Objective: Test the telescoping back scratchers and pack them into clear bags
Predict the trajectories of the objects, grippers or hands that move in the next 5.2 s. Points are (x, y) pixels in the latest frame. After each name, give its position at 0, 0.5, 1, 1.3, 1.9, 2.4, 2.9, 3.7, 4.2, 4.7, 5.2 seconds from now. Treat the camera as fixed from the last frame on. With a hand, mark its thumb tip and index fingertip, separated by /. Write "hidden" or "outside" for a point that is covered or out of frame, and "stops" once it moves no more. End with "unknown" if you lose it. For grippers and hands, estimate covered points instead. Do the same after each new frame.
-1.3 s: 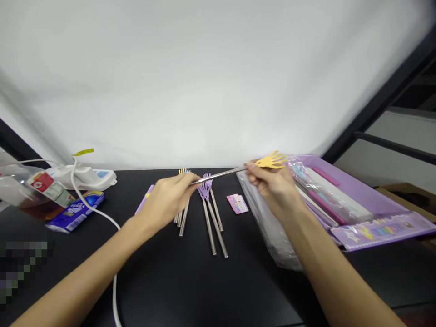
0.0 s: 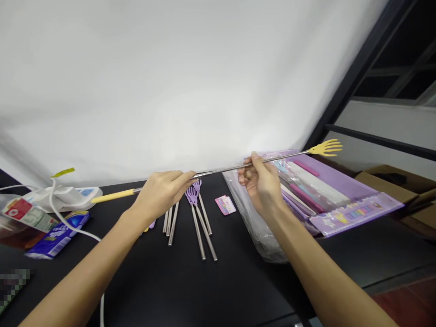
yellow telescoping back scratcher with yellow handle: (218, 171) (217, 175) (202, 178) (202, 177) (210, 178) (208, 185) (201, 179) (219, 170) (199, 182) (203, 179) (208, 185)
left hand: (191, 181)/(191, 176) (196, 184)/(193, 184) (191, 185)/(186, 184) (188, 187)/(181, 187) (190, 189)/(188, 191) (205, 193)/(206, 190) (194, 186)/(193, 185) (189, 177)/(187, 179) (214, 182)/(210, 180) (198, 185)/(191, 189) (212, 189)/(204, 199)
right hand: (257, 147)/(252, 162) (237, 158)/(231, 169) (241, 157)/(242, 166) (239, 161)/(242, 167) (232, 167)/(233, 170) (213, 178)/(213, 181) (229, 164)/(227, 171) (312, 136)/(292, 157) (243, 161)/(250, 167) (245, 159)/(246, 168) (219, 171)/(216, 181)

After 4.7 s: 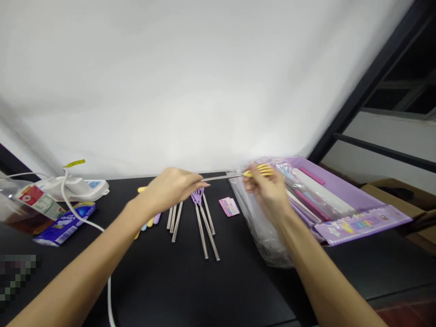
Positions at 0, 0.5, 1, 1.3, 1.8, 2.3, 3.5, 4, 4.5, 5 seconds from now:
yellow telescoping back scratcher with yellow handle: (210, 179) (215, 184) (230, 167) (238, 164) (220, 167) (225, 178) (220, 182) (226, 173) (214, 183) (203, 184)
left hand: (205, 184)/(197, 188) (219, 189)/(209, 198) (183, 172)/(183, 171) (163, 171)/(164, 170) (187, 173)/(185, 173) (225, 180)/(216, 194) (223, 186)/(217, 201) (147, 171)/(152, 171) (201, 187)/(198, 197) (211, 184)/(209, 195)
right hand: (253, 162)/(253, 171) (227, 172)/(222, 181) (319, 140)/(306, 159) (367, 140)/(341, 156) (286, 147)/(273, 160) (242, 159)/(231, 172) (234, 167)/(225, 179) (335, 155)/(323, 168) (255, 159)/(245, 171) (235, 167)/(232, 157)

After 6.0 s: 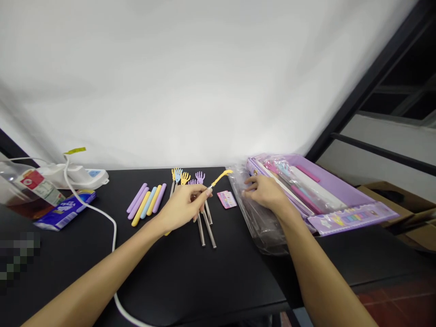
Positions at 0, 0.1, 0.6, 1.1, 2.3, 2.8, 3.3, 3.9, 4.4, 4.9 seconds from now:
yellow telescoping back scratcher with yellow handle: (206, 191) (207, 191) (210, 193) (210, 193) (213, 176) (235, 176) (217, 180) (222, 185) (201, 181) (195, 178)
clear plastic bag: (255, 209) (255, 209) (254, 210) (253, 208) (218, 209) (192, 179) (174, 177) (186, 177) (187, 175) (180, 172)
left hand: (213, 191)/(211, 202) (214, 192)/(213, 202) (217, 194)/(214, 204) (219, 194)/(216, 203) (204, 177)/(205, 177) (189, 170)/(178, 152) (182, 167)/(177, 158) (187, 169)/(182, 160) (190, 172)/(184, 161) (191, 174)/(189, 161)
right hand: (245, 194)/(244, 185) (244, 195)/(244, 188) (246, 196)/(241, 190) (243, 195)/(237, 189) (218, 158)/(217, 165) (240, 159)/(230, 160) (215, 183)/(206, 177) (227, 188)/(220, 184) (220, 202)/(223, 188) (224, 204)/(229, 195)

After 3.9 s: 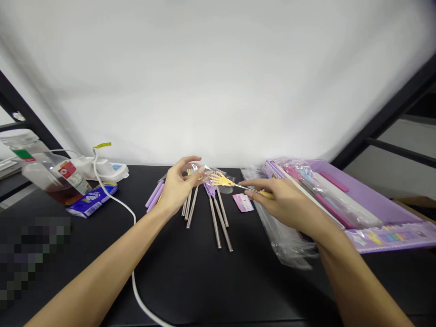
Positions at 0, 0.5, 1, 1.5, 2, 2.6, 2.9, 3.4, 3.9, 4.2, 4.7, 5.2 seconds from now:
yellow telescoping back scratcher with yellow handle: (242, 187) (221, 181) (215, 178) (203, 179) (199, 172) (201, 174) (207, 178) (208, 175) (214, 208) (224, 221) (227, 251) (223, 257)
clear plastic bag: (207, 176) (208, 175) (201, 171) (201, 172) (202, 175) (206, 178) (208, 176) (206, 172) (217, 206) (226, 221) (233, 251) (229, 253)
left hand: (208, 168)/(202, 159) (210, 172)/(204, 160) (212, 173)/(208, 160) (217, 178)/(215, 167) (219, 181)/(216, 175) (222, 185)/(213, 179) (229, 190)/(216, 185) (231, 200)/(223, 177) (210, 175)/(199, 157) (219, 189)/(200, 149) (230, 209)/(222, 162) (231, 217)/(230, 172)
right hand: (248, 191)/(239, 186) (241, 205)/(243, 191) (246, 208)/(249, 198) (237, 205)/(246, 199) (244, 201)/(238, 196) (253, 229)/(244, 204) (236, 205)/(240, 203) (231, 201)/(236, 199) (240, 245)/(244, 240) (257, 269)/(259, 255) (232, 175)/(228, 175) (240, 176)/(238, 171)

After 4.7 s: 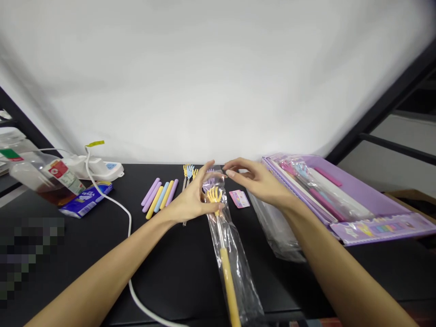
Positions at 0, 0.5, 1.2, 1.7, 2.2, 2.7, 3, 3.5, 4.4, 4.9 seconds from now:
yellow telescoping back scratcher with yellow handle: (223, 247) (219, 253) (219, 252) (219, 253) (219, 253) (220, 257) (220, 257) (220, 258) (221, 255) (225, 255)
small pink label card: (239, 198) (239, 198) (239, 198) (239, 198) (237, 195) (236, 167) (234, 172) (229, 176) (226, 178) (226, 179)
left hand: (225, 206)/(217, 159) (226, 214)/(225, 169) (224, 213)/(224, 169) (224, 213)/(224, 170) (225, 214)/(225, 169) (229, 219)/(229, 172) (230, 219)/(228, 171) (230, 220)/(219, 164) (230, 216)/(214, 162) (231, 213)/(217, 165)
right hand: (227, 172)/(223, 172) (235, 172)/(233, 167) (243, 206)/(236, 192) (240, 202)/(232, 188) (243, 200)/(240, 192) (236, 168)/(238, 160) (234, 172)/(234, 164) (229, 172)/(231, 168) (228, 188)/(225, 172) (230, 182)/(233, 176)

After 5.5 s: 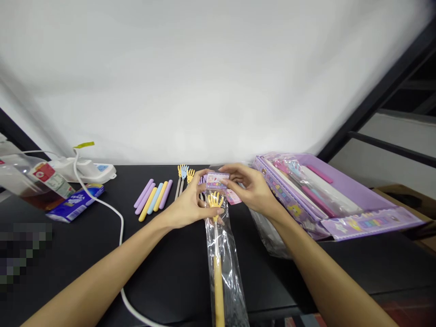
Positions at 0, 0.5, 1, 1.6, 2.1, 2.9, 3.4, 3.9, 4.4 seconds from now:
yellow telescoping back scratcher with yellow handle: (217, 254) (215, 252) (225, 215) (316, 163) (306, 184) (311, 187) stops
clear plastic bag: (223, 252) (220, 250) (231, 216) (315, 161) (306, 182) (311, 185) stops
small pink label card: (217, 181) (218, 182) (203, 152) (289, 123) (285, 150) hidden hidden hidden hidden
bunch of yellow and blue scratchers without handles: (181, 187) (181, 187) (181, 187) (181, 187) (181, 187) (181, 187) (181, 187) (179, 195) (189, 198)
left hand: (225, 212)/(215, 174) (226, 210)/(223, 182) (221, 177)/(209, 160) (284, 161)/(282, 161) (295, 183)/(296, 182) (271, 173)/(276, 175) (195, 176)/(196, 176) (188, 200)/(189, 183) (177, 187)/(177, 178)
right hand: (223, 180)/(218, 173) (226, 183)/(237, 166) (225, 184)/(234, 181) (313, 168)/(316, 166) (303, 185)/(301, 177) (293, 156)/(288, 159) (211, 202)/(218, 191) (203, 196)/(211, 198) (204, 195)/(210, 197)

